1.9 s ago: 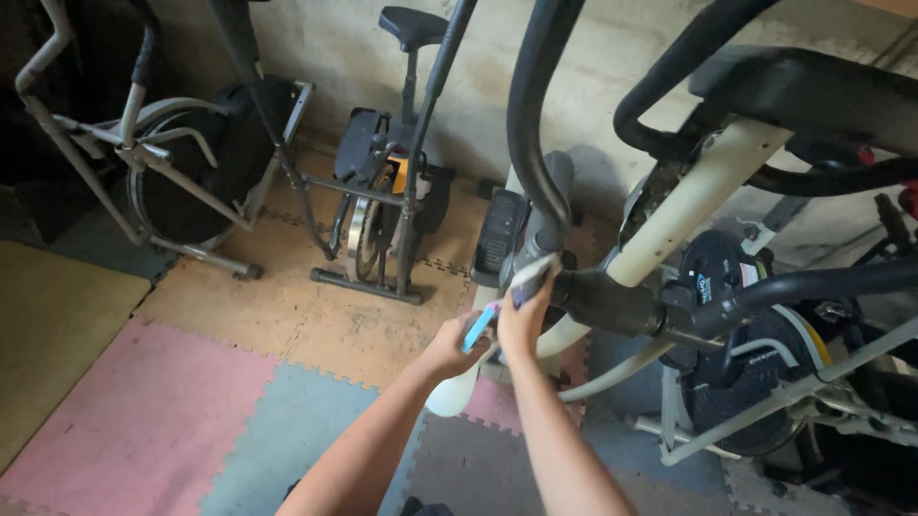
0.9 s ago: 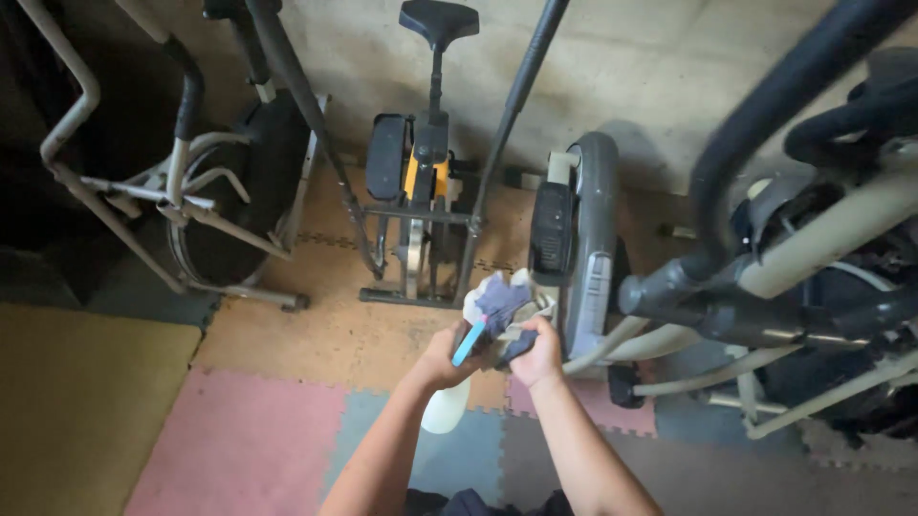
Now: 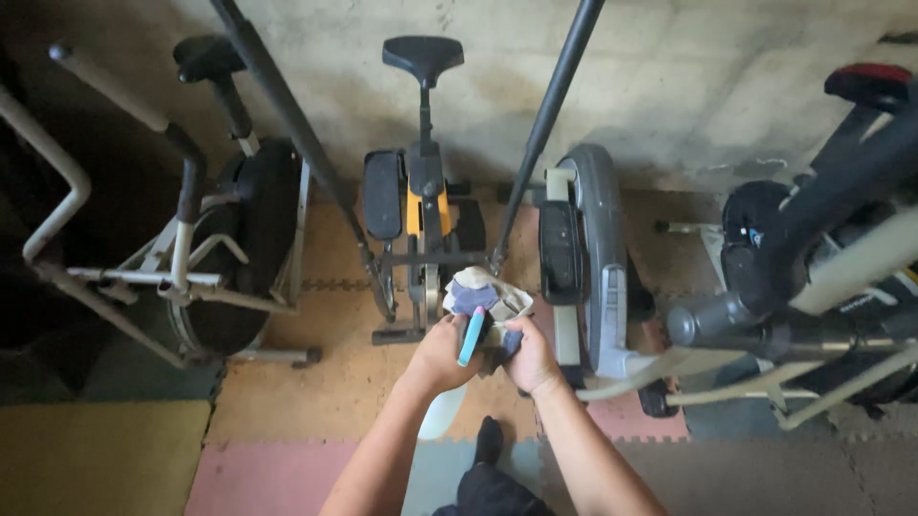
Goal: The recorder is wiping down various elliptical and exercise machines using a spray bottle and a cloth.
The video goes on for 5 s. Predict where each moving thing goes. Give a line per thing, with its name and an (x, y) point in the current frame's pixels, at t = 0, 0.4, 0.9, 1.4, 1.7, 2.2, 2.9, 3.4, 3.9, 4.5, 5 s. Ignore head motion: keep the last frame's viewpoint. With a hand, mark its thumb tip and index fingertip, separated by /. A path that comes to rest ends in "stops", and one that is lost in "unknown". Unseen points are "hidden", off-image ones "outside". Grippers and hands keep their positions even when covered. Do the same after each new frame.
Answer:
white spray bottle with blue and pink nozzle: (452, 384) (473, 295) (516, 198) (518, 192) (513, 195) (520, 198) (522, 194) (526, 190) (528, 196) (502, 232) (473, 236)
blue and white cleaning cloth: (488, 304) (505, 228) outside (557, 27) (530, 89) outside outside outside outside (590, 34) (541, 138)
left hand: (478, 355)/(469, 330) (492, 275)/(487, 253) (536, 183)/(546, 160) (538, 174)/(542, 158) (533, 178)/(539, 160) (538, 183)/(542, 170) (530, 188)/(537, 175) (536, 181)/(544, 166) (542, 185)/(549, 169) (521, 226)/(530, 209) (486, 226)/(492, 207)
right hand: (513, 318)/(489, 315) (511, 237)/(506, 226) (624, 20)/outside (553, 76)/(548, 27) (542, 117)/(527, 79) (595, 7)/outside unknown

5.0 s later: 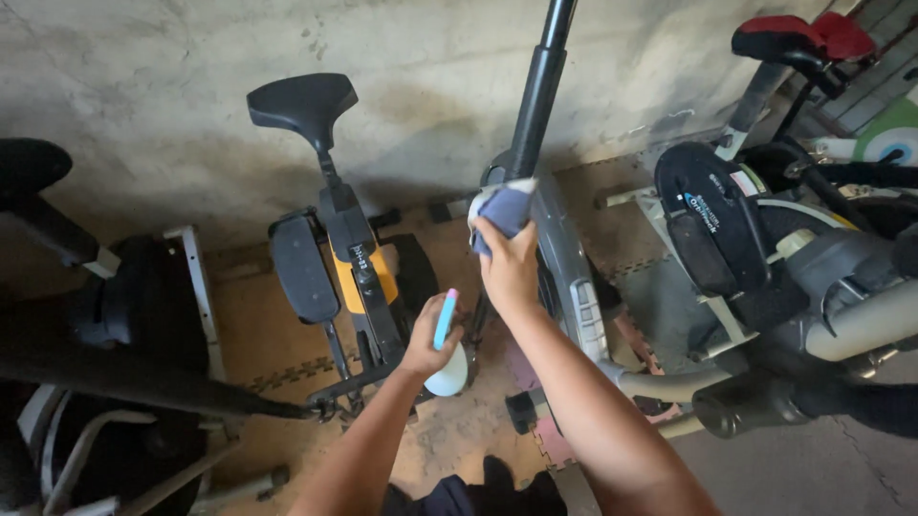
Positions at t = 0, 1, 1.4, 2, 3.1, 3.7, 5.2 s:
white spray bottle with blue and pink nozzle: (446, 351) (426, 318) (441, 348) (420, 381) (422, 353) (417, 353) (384, 386)
blue and white cleaning cloth: (501, 212) (472, 264) (473, 324) (457, 349) (496, 265) (475, 331) (461, 329)
left hand: (458, 331)/(458, 305) (441, 296)/(441, 274) (453, 335)/(457, 308) (433, 368)/(437, 341) (439, 334)/(448, 310) (433, 342)/(449, 311) (404, 371)/(412, 350)
right hand: (485, 254)/(478, 218) (462, 299)/(453, 278) (454, 347)/(455, 329) (455, 367)/(449, 355) (488, 277)/(479, 253) (456, 334)/(461, 314) (454, 356)/(450, 320)

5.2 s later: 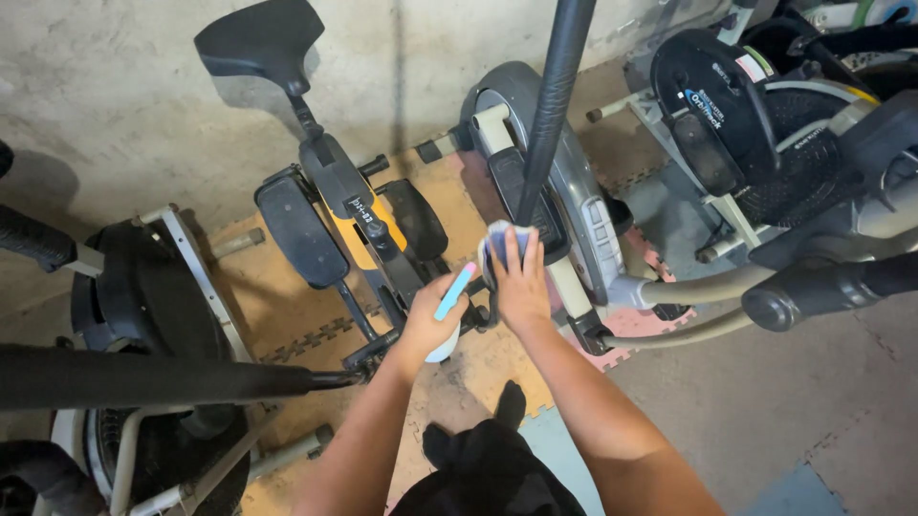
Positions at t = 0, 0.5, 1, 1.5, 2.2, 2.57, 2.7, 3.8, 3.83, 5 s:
white spray bottle with blue and pink nozzle: (448, 315) (462, 361) (477, 404) (470, 426) (415, 392) (415, 380) (416, 379) (412, 376) (413, 376) (412, 367)
blue and white cleaning cloth: (506, 249) (519, 323) (523, 346) (506, 359) (466, 320) (467, 292) (466, 291) (460, 285) (459, 287) (414, 258)
left hand: (466, 296)/(467, 276) (486, 337)/(483, 322) (504, 386)/(506, 362) (488, 406)/(478, 378) (430, 378)/(427, 349) (426, 370)/(421, 344) (428, 373)/(421, 345) (423, 368)/(414, 342) stops
right hand: (504, 278)/(493, 243) (531, 314)/(514, 307) (539, 350)/(521, 336) (518, 363)/(502, 352) (471, 344)/(470, 329) (471, 316)/(459, 281) (462, 328)/(455, 290) (464, 309)/(457, 282) (466, 315)/(456, 287) (425, 259)/(421, 248)

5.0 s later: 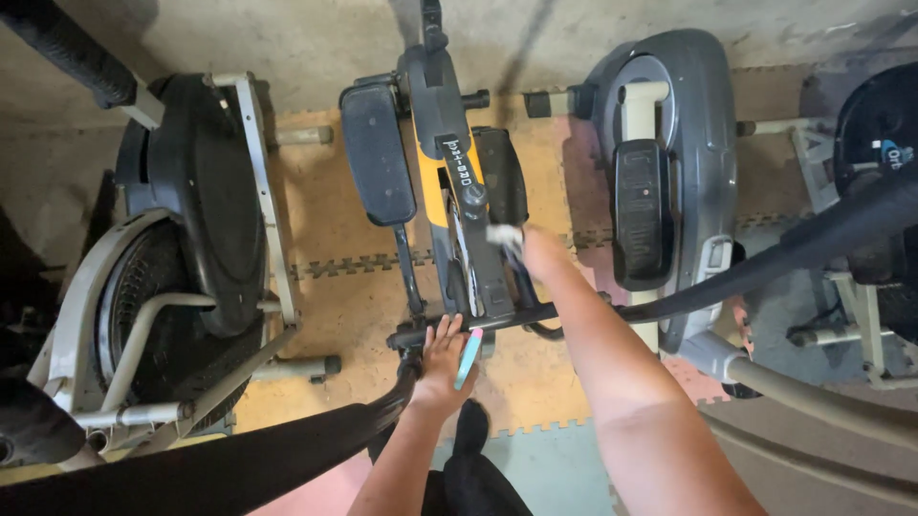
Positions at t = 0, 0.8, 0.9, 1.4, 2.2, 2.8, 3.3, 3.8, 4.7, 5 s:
white spray bottle with blue and pink nozzle: (465, 367) (466, 370) (466, 369) (466, 369) (434, 405) (357, 444) (311, 474) (278, 483) outside outside
blue and white cleaning cloth: (505, 241) (489, 281) (482, 271) (479, 246) (485, 314) (511, 300) (422, 327) (428, 350) hidden (279, 374)
left hand: (474, 368)/(470, 342) (472, 371)/(470, 344) (473, 372)/(470, 344) (473, 373)/(470, 342) (448, 408)/(443, 371) (369, 439)/(372, 407) (327, 469)/(337, 435) (296, 461)/(300, 424) outside/(116, 486) outside
right hand: (518, 247)/(516, 232) (507, 320)/(484, 286) (497, 303)/(476, 271) (470, 274)/(458, 255) (498, 354)/(469, 330) (485, 323)/(493, 294) (446, 317)/(431, 315) (457, 325)/(448, 310) outside (331, 450)/(216, 442)

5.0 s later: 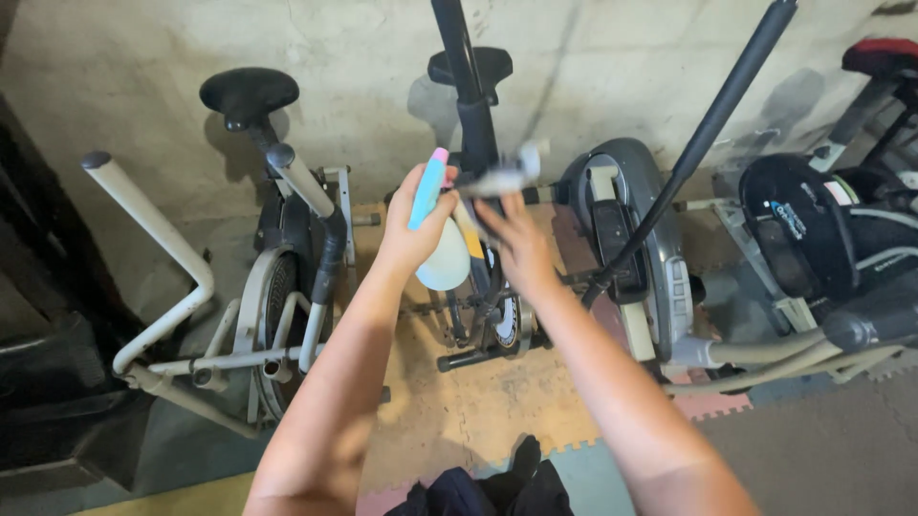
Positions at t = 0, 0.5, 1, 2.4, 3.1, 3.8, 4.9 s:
white spray bottle with blue and pink nozzle: (438, 229) (487, 218) (496, 211) (491, 217) (487, 204) (488, 206) (393, 204)
blue and white cleaning cloth: (502, 175) (521, 238) hidden (500, 288) hidden hidden (484, 121)
left hand: (454, 200)/(454, 177) (514, 189)/(524, 172) (523, 187)/(531, 169) (515, 189)/(523, 174) (509, 189)/(520, 170) (512, 196)/(523, 173) (416, 165)/(420, 140)
right hand: (506, 233)/(479, 201) (527, 249)/(521, 239) (513, 168)/(497, 165) (522, 231)/(501, 227) (507, 264)/(496, 252) (504, 264)/(501, 242) (538, 108)/(510, 102)

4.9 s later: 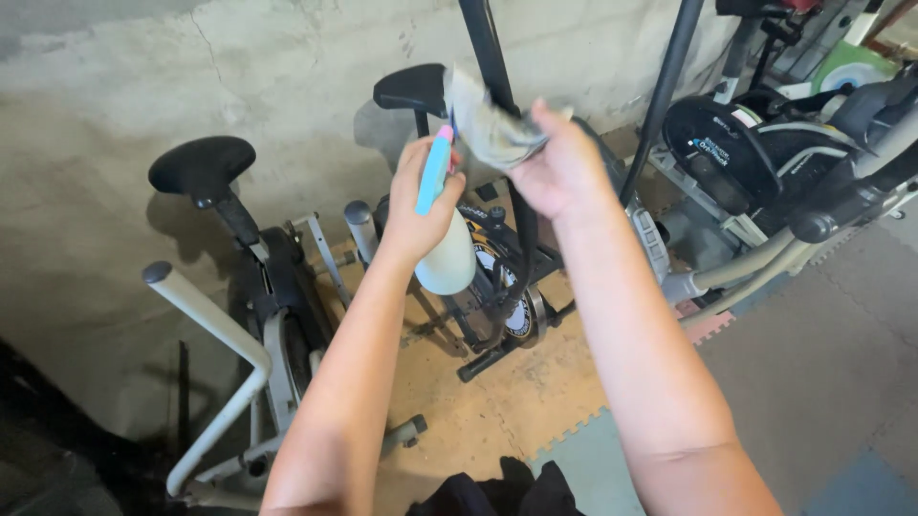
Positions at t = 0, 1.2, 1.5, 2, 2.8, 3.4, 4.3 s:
white spray bottle with blue and pink nozzle: (442, 224) (493, 203) (489, 209) (494, 214) (515, 252) (530, 259) (541, 278)
blue and white cleaning cloth: (495, 126) (467, 4) outside outside (517, 45) (529, 95) (544, 241)
left hand: (455, 180)/(453, 156) (518, 162)/(491, 141) (514, 169)/(482, 145) (520, 172)/(491, 151) (539, 212)/(524, 195) (547, 224)/(533, 212) (546, 260)/(542, 239)
right hand: (546, 100)/(514, 103) (458, 25)/outside outside outside (509, 90)/(498, 64) (534, 134)/(517, 107) (546, 260)/(550, 227)

